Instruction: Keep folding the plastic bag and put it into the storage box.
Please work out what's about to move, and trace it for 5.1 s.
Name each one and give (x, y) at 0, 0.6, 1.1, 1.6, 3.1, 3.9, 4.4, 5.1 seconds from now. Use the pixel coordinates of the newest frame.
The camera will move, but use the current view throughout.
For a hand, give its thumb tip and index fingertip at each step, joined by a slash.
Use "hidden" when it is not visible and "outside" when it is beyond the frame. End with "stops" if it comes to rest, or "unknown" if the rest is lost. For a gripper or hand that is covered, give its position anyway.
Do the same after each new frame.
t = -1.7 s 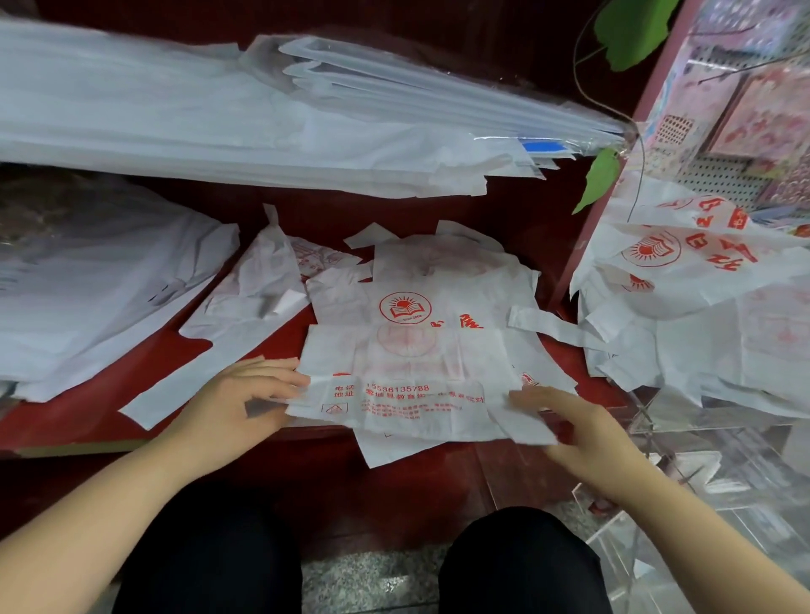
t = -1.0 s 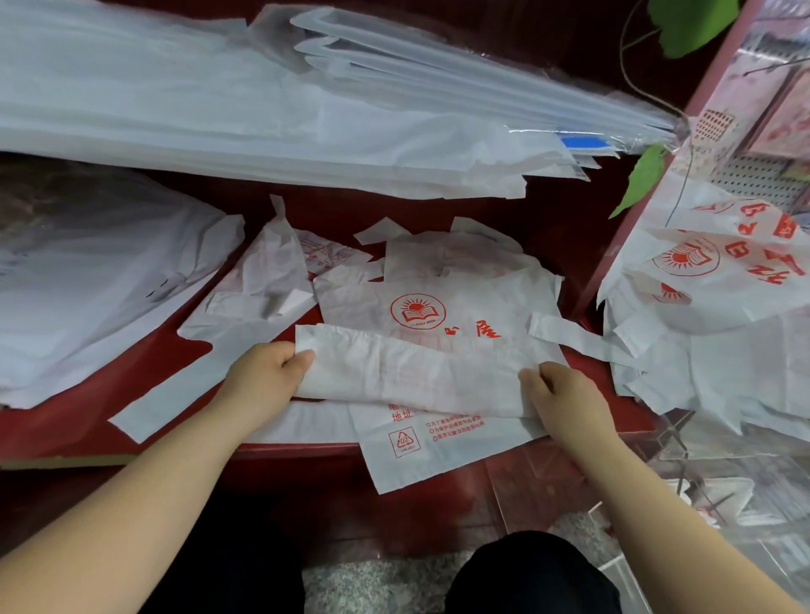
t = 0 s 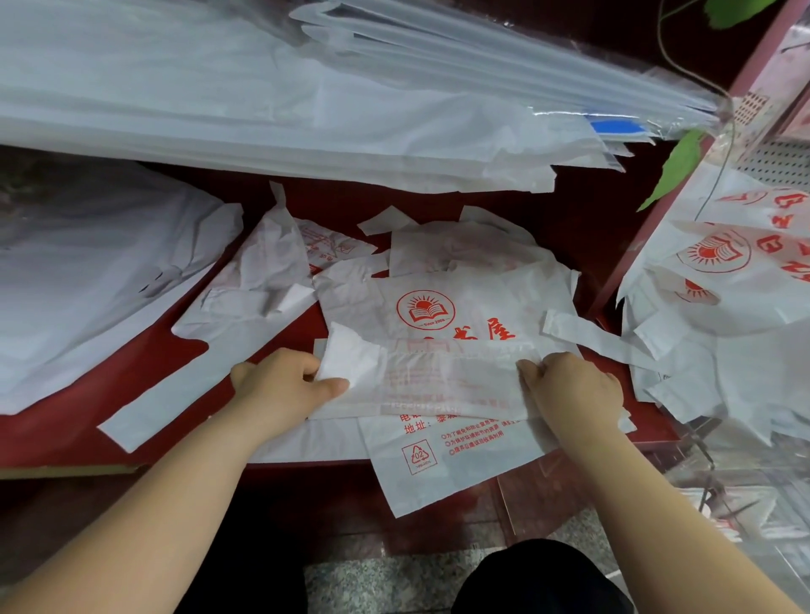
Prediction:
white plastic bag with red print: (420, 379) (425, 375) (434, 370) (413, 362) (402, 366) (415, 414) (444, 380) (455, 370)
left hand: (346, 365)/(309, 390) (339, 348)/(321, 368) (392, 351)/(394, 312) (379, 357)/(376, 313) (345, 368)/(330, 320) (377, 519)/(393, 437) (399, 453)/(414, 438) (427, 378)/(417, 359)
right hand: (529, 350)/(550, 389) (526, 359)/(549, 391) (528, 351)/(547, 384) (396, 379)/(398, 335) (483, 295)/(486, 268) (437, 478)/(421, 465) (461, 447)/(451, 424) (493, 420)/(502, 388)

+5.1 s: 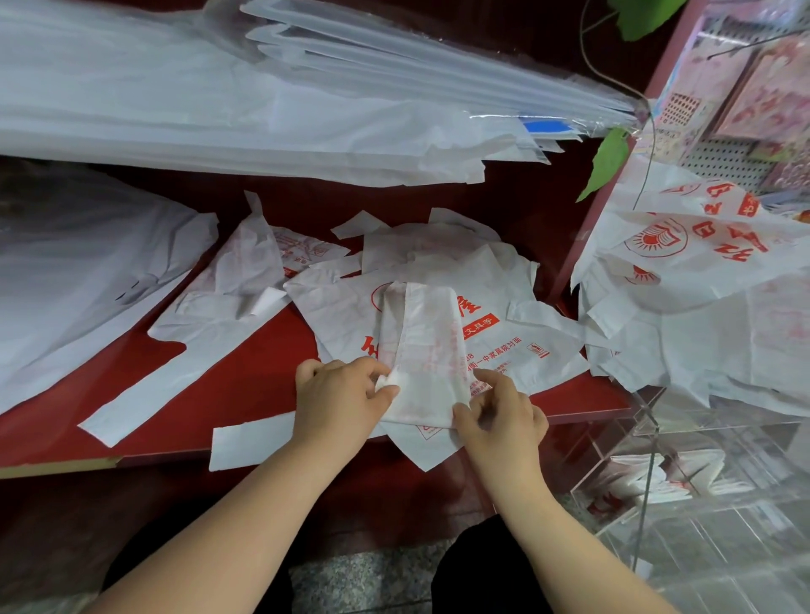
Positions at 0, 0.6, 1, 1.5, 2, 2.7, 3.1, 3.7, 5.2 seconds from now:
white plastic bag with red print: (421, 354) (424, 352) (412, 351) (405, 352) (407, 348) (416, 353) (409, 348) (414, 358) (404, 362)
left hand: (395, 363)/(386, 347) (432, 428)/(439, 366) (425, 397)/(419, 389) (430, 399)/(419, 407) (426, 434)/(424, 400) (395, 357)/(402, 338) (388, 340)/(370, 306) (420, 384)/(416, 325) (383, 336)/(382, 307)
right hand: (458, 398)/(466, 369) (464, 364)/(458, 344) (430, 344)/(419, 314) (420, 323)/(410, 300) (440, 359)/(423, 338) (448, 359)/(463, 378) (435, 340)/(445, 317) (429, 385)/(421, 341) (423, 359)/(422, 354)

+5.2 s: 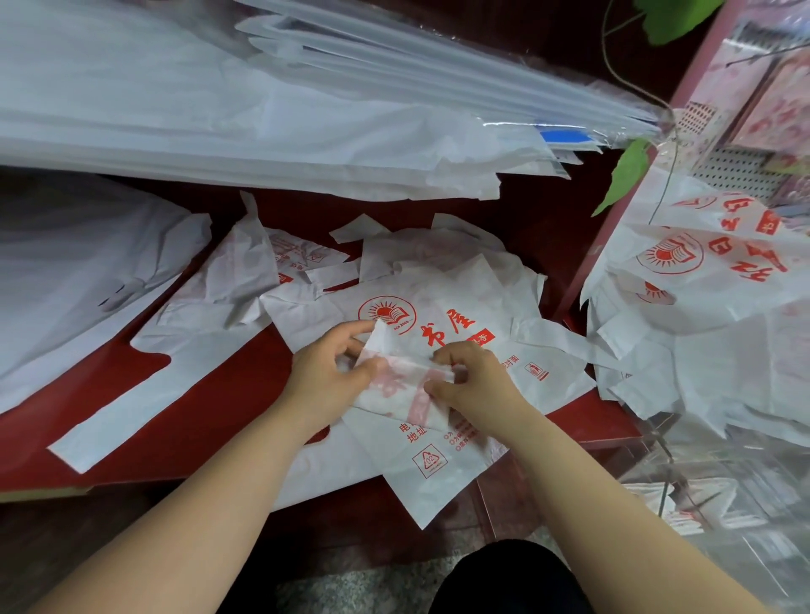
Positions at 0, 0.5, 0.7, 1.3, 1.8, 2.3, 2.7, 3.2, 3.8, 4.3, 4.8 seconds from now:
white plastic bag with red print: (404, 382) (409, 403) (423, 387) (538, 449) (763, 523) (778, 505) (760, 491) (807, 499) (765, 509) (766, 515) (745, 513)
left hand: (382, 354)/(382, 323) (373, 349)/(385, 347) (374, 349)/(379, 326) (514, 425)/(520, 417) (704, 493)/(697, 505) (709, 470)/(714, 486) (707, 464)/(698, 473) (748, 471)/(762, 487) (729, 491)/(717, 507) (729, 489)/(716, 482) (804, 550)/outside
right hand: (424, 378)/(424, 373) (443, 389)/(447, 386) (456, 368)/(463, 353) (545, 424)/(569, 385) (717, 525)/(752, 559) (742, 494)/(716, 467) (729, 495)/(702, 482) (779, 553)/(719, 500) (765, 547)/(744, 496) (761, 546)/(774, 480) (746, 548)/(721, 505)

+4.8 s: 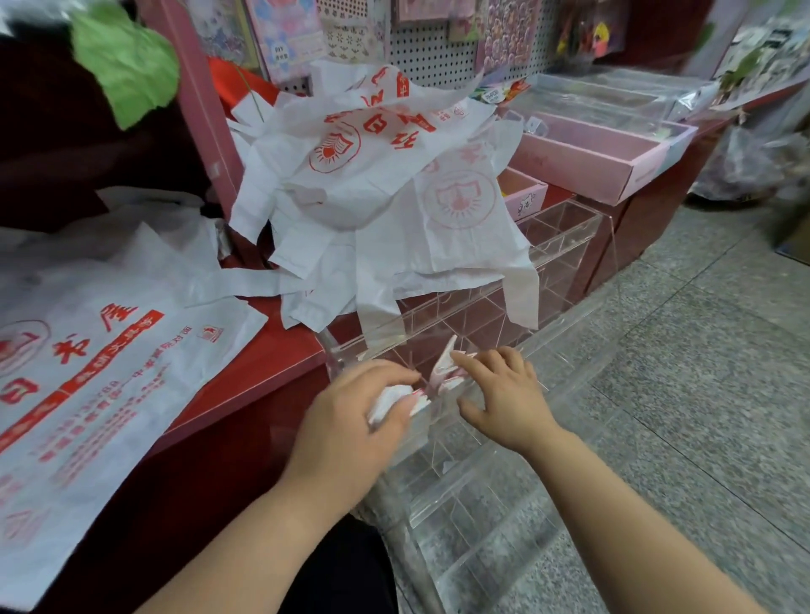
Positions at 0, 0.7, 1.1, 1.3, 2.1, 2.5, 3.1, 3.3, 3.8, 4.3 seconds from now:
white plastic bag with red print: (445, 368) (432, 371) (423, 372) stops
white plastic bag with red print: (51, 373) (51, 373) (60, 376) (44, 384) (133, 400) (86, 391) (107, 400) (114, 399) (84, 397) (43, 421)
left hand: (422, 394)/(434, 382) outside outside outside outside outside outside outside outside outside
right hand: (460, 397)/(454, 365) (237, 400)/(251, 389) (47, 509)/(96, 473) outside/(45, 507) (71, 290)/(102, 274) outside outside/(51, 304) (24, 375)/(53, 322) outside outside

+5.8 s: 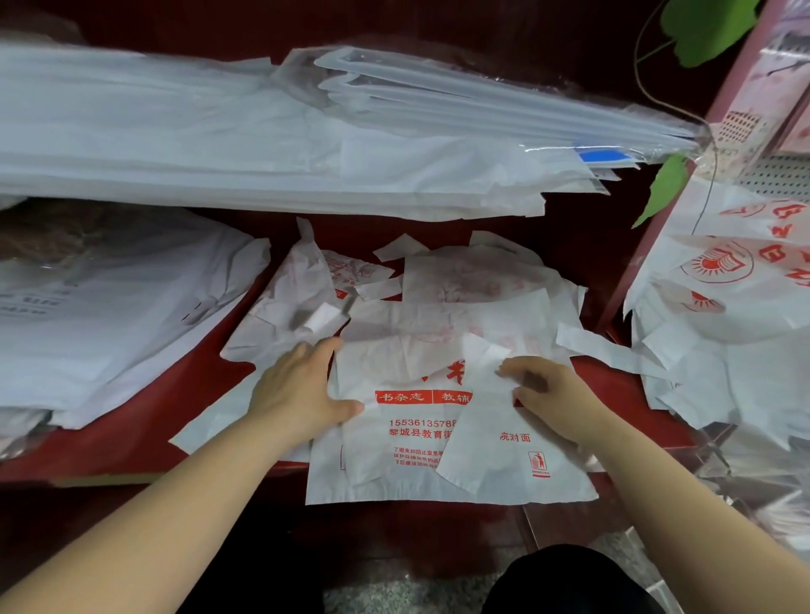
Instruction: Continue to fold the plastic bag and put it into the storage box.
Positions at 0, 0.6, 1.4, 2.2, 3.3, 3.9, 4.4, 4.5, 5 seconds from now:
white plastic bag with red print: (437, 405) (438, 408) (441, 414) (445, 413) (469, 418) (463, 414) (452, 415) stops
left hand: (358, 395)/(341, 326) (395, 395)/(389, 346) (381, 369)/(388, 342) (428, 365)/(429, 332) (464, 374)/(461, 338) (463, 359)/(463, 329) (375, 484)/(375, 392) (348, 457)/(358, 392) (340, 442)/(355, 447)
right hand: (517, 388)/(494, 368) (524, 348)/(511, 341) (495, 401)/(502, 357) (452, 354)/(446, 323) (512, 380)/(489, 355) (546, 356)/(528, 338) (549, 477)/(530, 434) (555, 460)/(534, 442) (573, 434)/(593, 469)

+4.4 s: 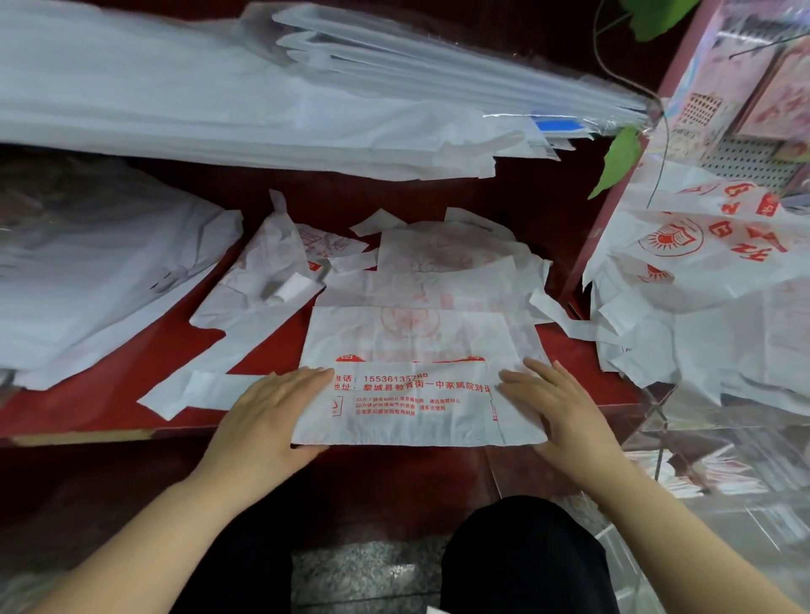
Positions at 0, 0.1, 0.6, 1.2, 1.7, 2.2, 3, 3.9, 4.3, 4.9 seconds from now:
white plastic bag with red print: (415, 375) (414, 372) (417, 373) (411, 355) (411, 356) (422, 359) (426, 359) (394, 374) (402, 355) (415, 351)
left hand: (341, 439)/(340, 352) (314, 415)/(324, 353) (305, 399)/(319, 402) (313, 323)/(303, 359) (323, 328)/(306, 348) (384, 355)/(381, 316) (359, 344)/(361, 304) (369, 399)/(376, 371) (376, 359)/(385, 348) (408, 421)/(404, 385)
right hand: (504, 431)/(489, 394) (511, 416)/(492, 400) (528, 392)/(544, 422) (516, 330)/(521, 355) (513, 333)/(520, 354) (506, 330)/(519, 321) (501, 346)/(516, 313) (418, 276)/(405, 246) (404, 473)/(404, 394) (445, 410)/(430, 405)

